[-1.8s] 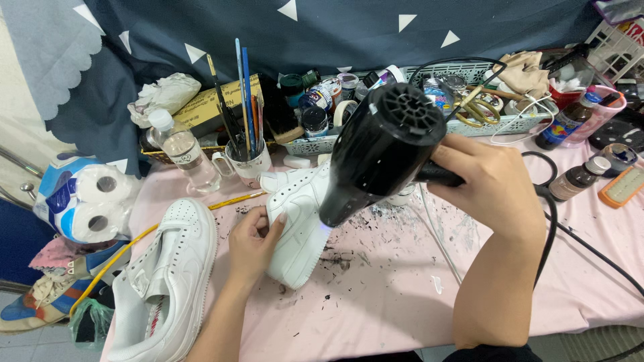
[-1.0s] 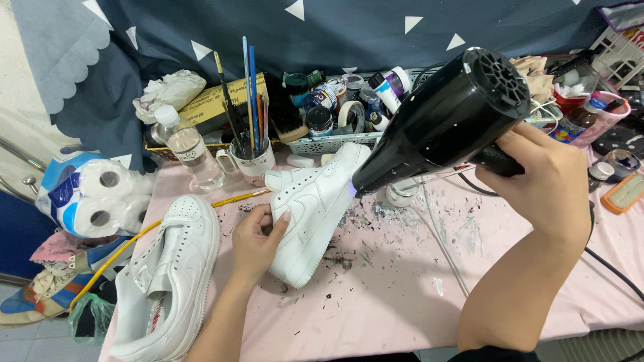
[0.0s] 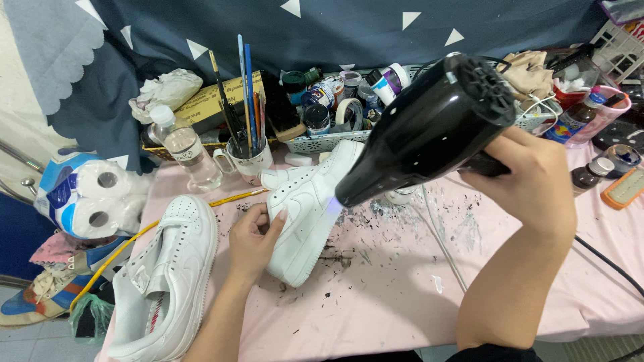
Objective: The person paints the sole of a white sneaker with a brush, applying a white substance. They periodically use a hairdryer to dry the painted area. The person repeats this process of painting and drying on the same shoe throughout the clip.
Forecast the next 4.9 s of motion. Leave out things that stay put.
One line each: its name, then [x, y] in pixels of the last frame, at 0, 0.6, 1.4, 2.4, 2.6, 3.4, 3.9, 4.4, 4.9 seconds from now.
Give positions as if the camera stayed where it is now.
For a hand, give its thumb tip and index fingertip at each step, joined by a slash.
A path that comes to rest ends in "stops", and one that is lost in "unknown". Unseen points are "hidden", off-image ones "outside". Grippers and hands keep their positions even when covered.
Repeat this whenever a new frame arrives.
black hair dryer: [438, 128] [450, 115] [449, 113] [437, 126] [397, 152] [391, 157] [487, 107] [480, 105] [473, 106]
white sneaker: [310, 209] [309, 209] [308, 209] [308, 209] [297, 213] [295, 213] [310, 210] stops
right hand: [464, 174]/[469, 144] [473, 162]/[483, 135] [482, 168]/[488, 135] [465, 172]/[468, 139] [437, 187]/[433, 153] [433, 189]/[431, 159] [504, 158]/[516, 136] [502, 156]/[511, 133] [495, 156]/[505, 136]

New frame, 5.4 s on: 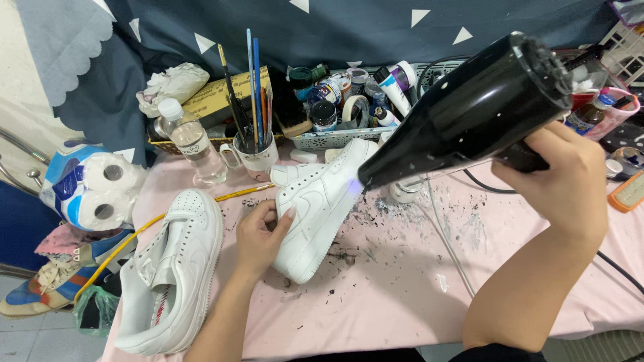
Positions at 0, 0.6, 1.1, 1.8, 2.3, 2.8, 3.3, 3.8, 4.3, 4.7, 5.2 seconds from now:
black hair dryer: [475, 113] [498, 91] [520, 124] [501, 107] [522, 97] [470, 126] [408, 166] [459, 124] [428, 150] [486, 109] [480, 106]
right hand: [502, 162]/[512, 136] [517, 144]/[533, 123] [528, 168]/[538, 144] [524, 159]/[531, 135] [531, 156]/[540, 134] [496, 171]/[500, 140] [442, 196]/[447, 173] [487, 170]/[495, 140] [459, 185]/[462, 156] [509, 156]/[521, 135] [504, 151]/[515, 130]

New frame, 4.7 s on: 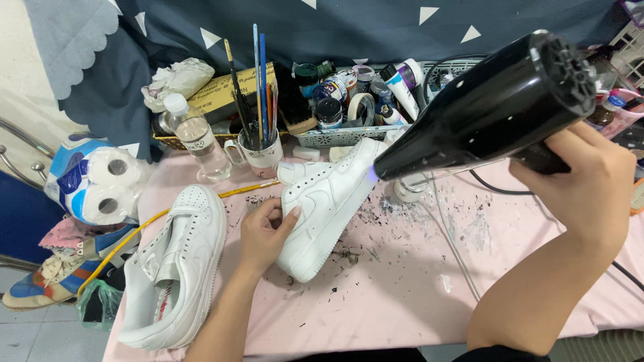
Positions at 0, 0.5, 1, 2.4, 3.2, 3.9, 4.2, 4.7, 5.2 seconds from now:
black hair dryer: [495, 109] [490, 105] [518, 86] [514, 115] [518, 168] [480, 217] [473, 214] stops
white sneaker: [325, 205] [326, 205] [327, 205] [326, 207] [324, 212] [334, 220] stops
thin clear-handled paintbrush: [458, 172] [458, 172] [458, 172] [458, 172] [458, 172] [458, 172] [458, 172] [463, 172] [472, 170]
left hand: [298, 212]/[293, 205] [298, 212]/[294, 206] [297, 212]/[292, 205] [296, 215]/[292, 210] [298, 212]/[295, 208] [307, 212]/[303, 210] [313, 214]/[307, 210] [316, 215]/[297, 226] [316, 221]/[300, 221]
right hand: [518, 157]/[531, 136] [513, 151]/[525, 130] [534, 145]/[548, 119] [530, 169]/[542, 148] [516, 217]/[528, 202] [477, 255]/[497, 246] [477, 218]/[514, 204] [445, 157]/[452, 160] [481, 156]/[472, 168]

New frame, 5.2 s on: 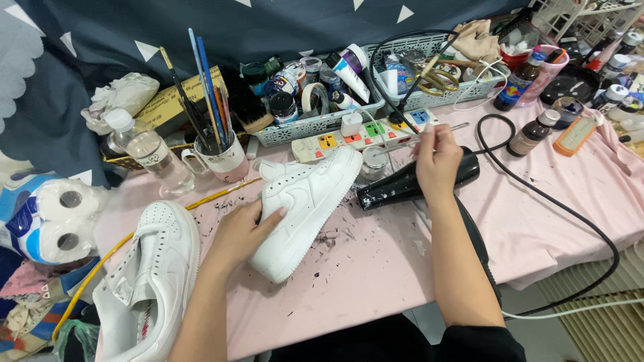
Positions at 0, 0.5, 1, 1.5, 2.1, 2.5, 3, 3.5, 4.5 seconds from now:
thin clear-handled paintbrush: [423, 138] [404, 142] [439, 152] [383, 211] [351, 254] [375, 237] [359, 258] [334, 273] [356, 263]
right hand: [429, 124]/[423, 137] [394, 141]/[395, 143] [468, 144]/[447, 151] [391, 202]/[386, 208] [347, 256]/[350, 255] [369, 239]/[370, 238] [352, 260]/[350, 261] [338, 275]/[338, 271] [345, 265]/[349, 264]

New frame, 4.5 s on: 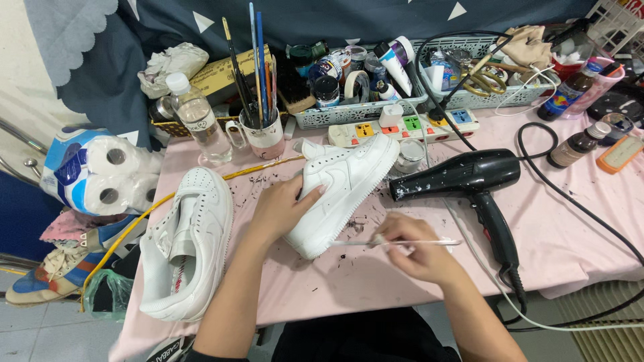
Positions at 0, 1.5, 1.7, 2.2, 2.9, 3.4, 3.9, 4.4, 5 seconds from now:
thin clear-handled paintbrush: [394, 242] [389, 242] [403, 238] [415, 226] [389, 248] [372, 261] [402, 251] [393, 244] [373, 241]
right hand: [380, 245]/[385, 243] [376, 245]/[380, 244] [386, 240]/[391, 236] [402, 225]/[404, 225] [381, 249]/[388, 247] [364, 262]/[369, 257] [377, 247]/[382, 244] [373, 246]/[377, 243] [352, 243]/[359, 244]

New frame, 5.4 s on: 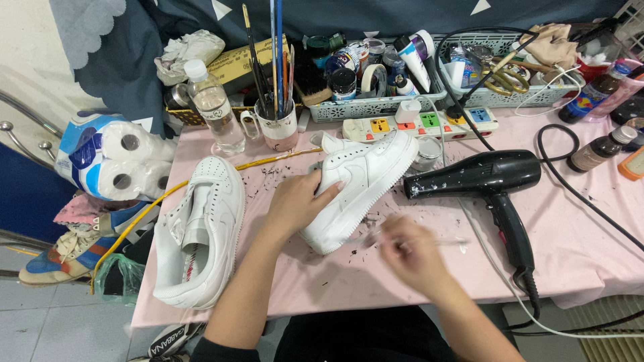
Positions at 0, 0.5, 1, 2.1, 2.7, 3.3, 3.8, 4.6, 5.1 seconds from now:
thin clear-handled paintbrush: [413, 242] [391, 263] [381, 255] [407, 240] [433, 224] [381, 291] [409, 257] [398, 280] [422, 246]
right hand: [374, 238]/[380, 242] [362, 255]/[371, 255] [358, 250]/[367, 249] [382, 231]/[390, 230] [415, 219]/[424, 220] [366, 283]/[379, 282] [391, 254]/[395, 254] [384, 274]/[399, 276] [406, 240]/[414, 241]

